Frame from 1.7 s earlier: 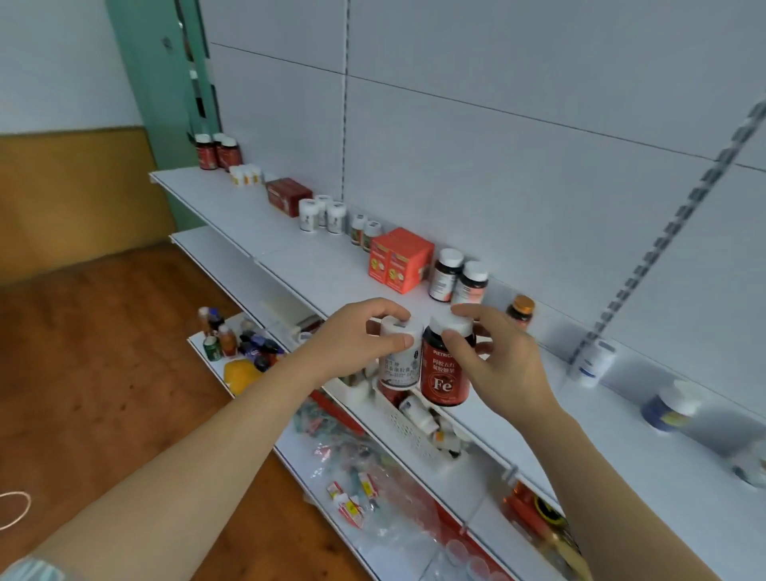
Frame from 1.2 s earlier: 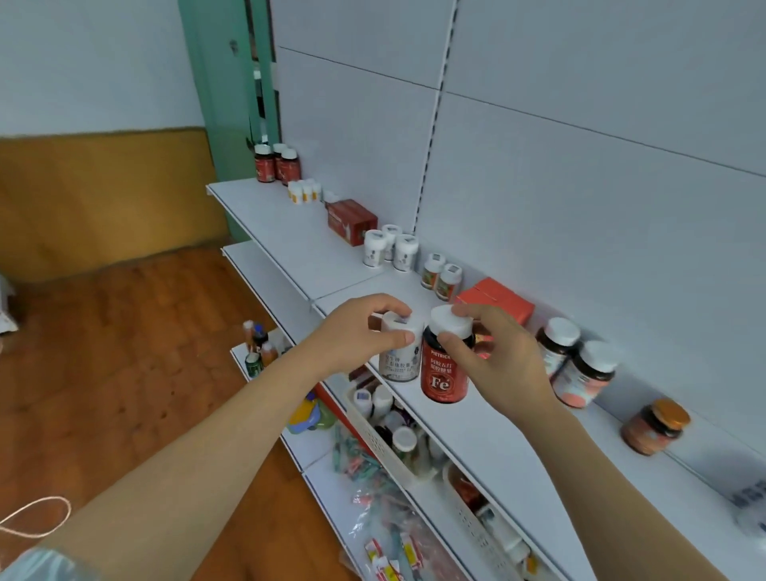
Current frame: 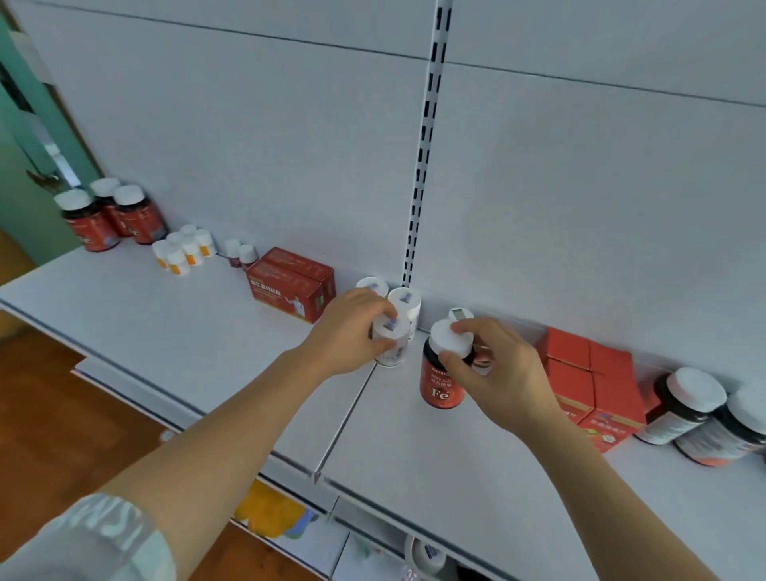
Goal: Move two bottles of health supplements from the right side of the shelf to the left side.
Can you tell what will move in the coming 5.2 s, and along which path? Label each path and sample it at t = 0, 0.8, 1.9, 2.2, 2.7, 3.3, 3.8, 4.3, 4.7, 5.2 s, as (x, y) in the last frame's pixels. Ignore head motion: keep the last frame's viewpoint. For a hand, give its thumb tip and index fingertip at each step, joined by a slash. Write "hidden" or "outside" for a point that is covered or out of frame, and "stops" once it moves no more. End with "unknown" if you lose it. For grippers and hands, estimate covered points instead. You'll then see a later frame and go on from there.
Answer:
red Fe bottle with white cap: (444, 365) (419, 367) (105, 303) (74, 268) (111, 232) (113, 233) (112, 232) (112, 232) hidden hidden
left hand: (391, 345)/(389, 321) (387, 345)/(389, 318) (53, 290)/(59, 261) (6, 263)/(11, 233) (34, 211)/(41, 195) (50, 207)/(66, 194) (86, 227)/(108, 208) (178, 387)/(224, 337) outside outside
right hand: (447, 357)/(455, 331) (413, 355)/(429, 334) (72, 293)/(83, 267) (42, 250)/(58, 232) (93, 218)/(98, 204) (97, 223)/(103, 205) (107, 252)/(144, 239) (174, 441)/(244, 440) outside unknown

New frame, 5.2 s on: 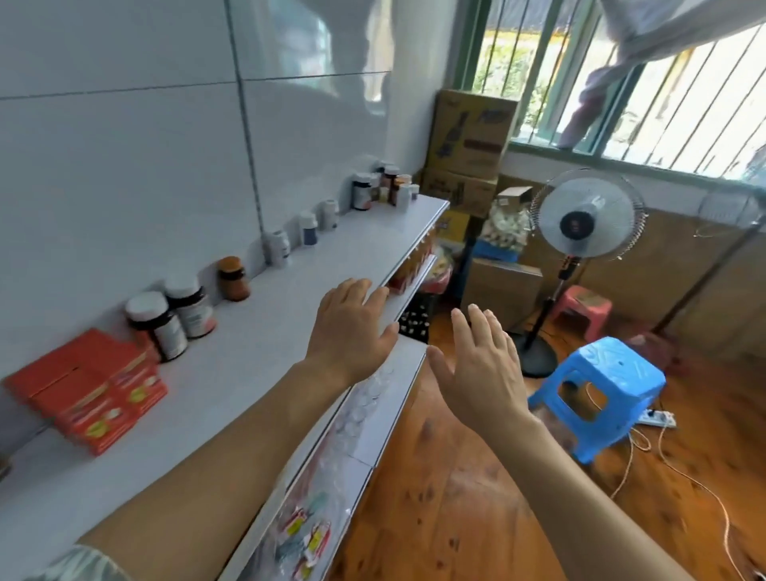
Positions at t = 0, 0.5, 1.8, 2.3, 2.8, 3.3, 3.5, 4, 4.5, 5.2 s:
white bottle with blue stripe label: (403, 198) (403, 198) (402, 197) (403, 202) (400, 200) (391, 219) (384, 227) (347, 237) (299, 229) (289, 248)
tiny dark red bottle with white cap: (414, 192) (414, 192) (414, 192) (415, 189) (408, 188) (402, 205) (396, 209) (365, 220) (345, 224) (338, 228)
left hand: (394, 321)/(382, 287) (463, 236)/(450, 218) (415, 188)/(401, 184) (407, 187)/(400, 182) (403, 181)/(399, 177) (396, 198)/(390, 192) (389, 205)/(383, 198) (352, 215)/(345, 210) (309, 214)/(302, 206) (295, 237)/(291, 230)
right hand: (434, 344)/(459, 308) (493, 245)/(503, 224) (426, 188)/(417, 178) (416, 186)/(415, 185) (408, 182)/(404, 180) (401, 198)/(396, 197) (395, 203)/(390, 201) (364, 213)/(359, 211) (347, 219)/(338, 216) (340, 225)/(331, 220)

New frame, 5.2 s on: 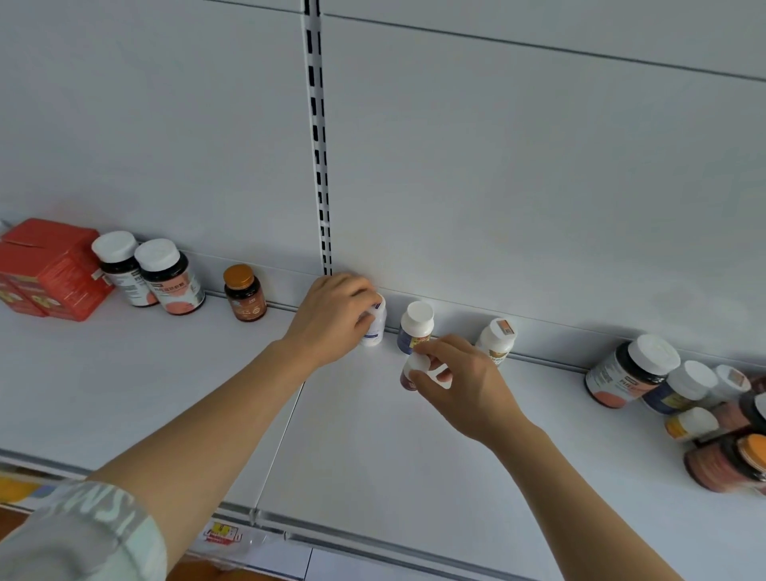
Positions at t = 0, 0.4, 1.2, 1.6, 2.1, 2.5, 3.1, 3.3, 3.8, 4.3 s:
tiny dark red bottle with white cap: (414, 373) (355, 356) outside outside outside outside outside outside outside outside
left hand: (361, 318)/(370, 305) (319, 325)/(318, 301) outside outside outside outside outside outside outside outside
right hand: (415, 374)/(414, 352) (367, 352)/(369, 336) outside outside outside outside outside outside outside outside

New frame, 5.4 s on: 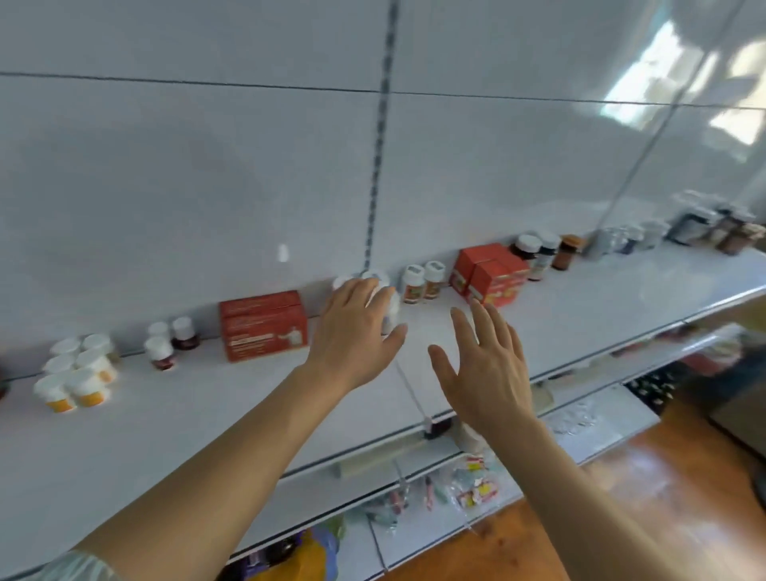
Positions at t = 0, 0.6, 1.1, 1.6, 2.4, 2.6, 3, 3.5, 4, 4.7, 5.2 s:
bottle with green and orange label: hidden hidden (743, 239) (743, 239) (743, 239) (743, 239) (743, 239) (759, 236) outside outside outside
tiny white bottle with yellow label: hidden hidden hidden hidden (750, 238) (750, 238) (750, 238) (763, 236) outside outside outside
left hand: (402, 323)/(386, 293) (680, 312)/(660, 283) outside outside outside outside (749, 239)/(748, 235) outside/(765, 228) outside outside outside
right hand: (438, 344)/(461, 313) (705, 336)/(731, 315) outside outside outside outside (757, 238)/(745, 228) (764, 233)/(758, 228) outside outside outside

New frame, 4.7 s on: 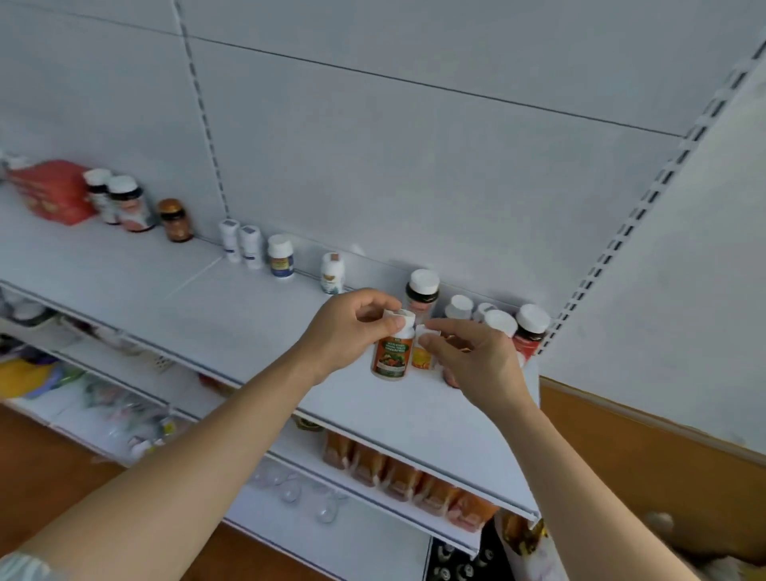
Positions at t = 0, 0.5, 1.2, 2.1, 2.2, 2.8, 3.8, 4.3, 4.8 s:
bottle with green and orange label: (393, 347) (202, 315) (9, 226) outside outside (3, 179) (1, 177) stops
tiny white bottle with yellow label: (423, 350) (222, 309) (29, 216) outside outside outside outside outside outside
left hand: (400, 320)/(400, 308) (194, 286)/(194, 275) outside outside outside outside outside outside outside
right hand: (426, 336)/(427, 324) (225, 298)/(227, 287) (27, 209)/(29, 198) outside outside outside outside outside outside

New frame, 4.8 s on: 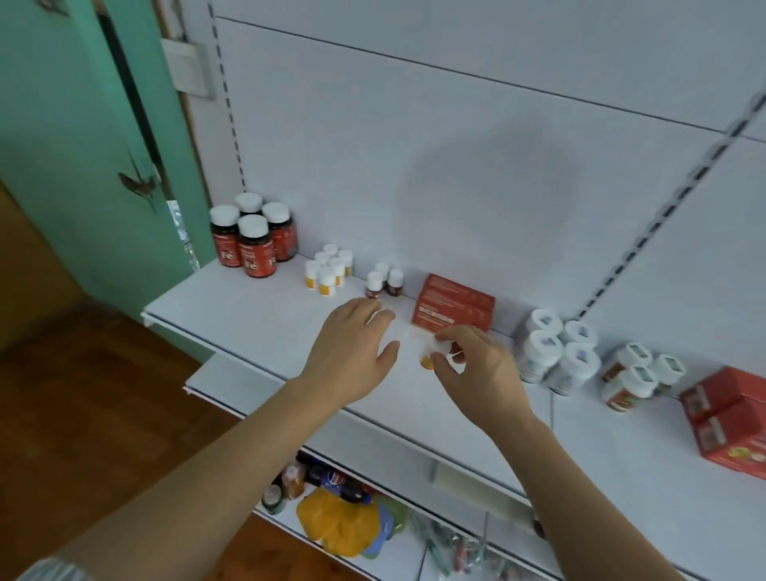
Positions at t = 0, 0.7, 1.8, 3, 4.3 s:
tiny white bottle with yellow label: (432, 355) (298, 278) (286, 268) hidden hidden
left hand: (391, 342)/(386, 316) (283, 277)/(282, 255) (276, 275)/(284, 258) outside outside
right hand: (434, 356)/(438, 340) (307, 286)/(311, 277) (312, 297)/(321, 282) outside unknown

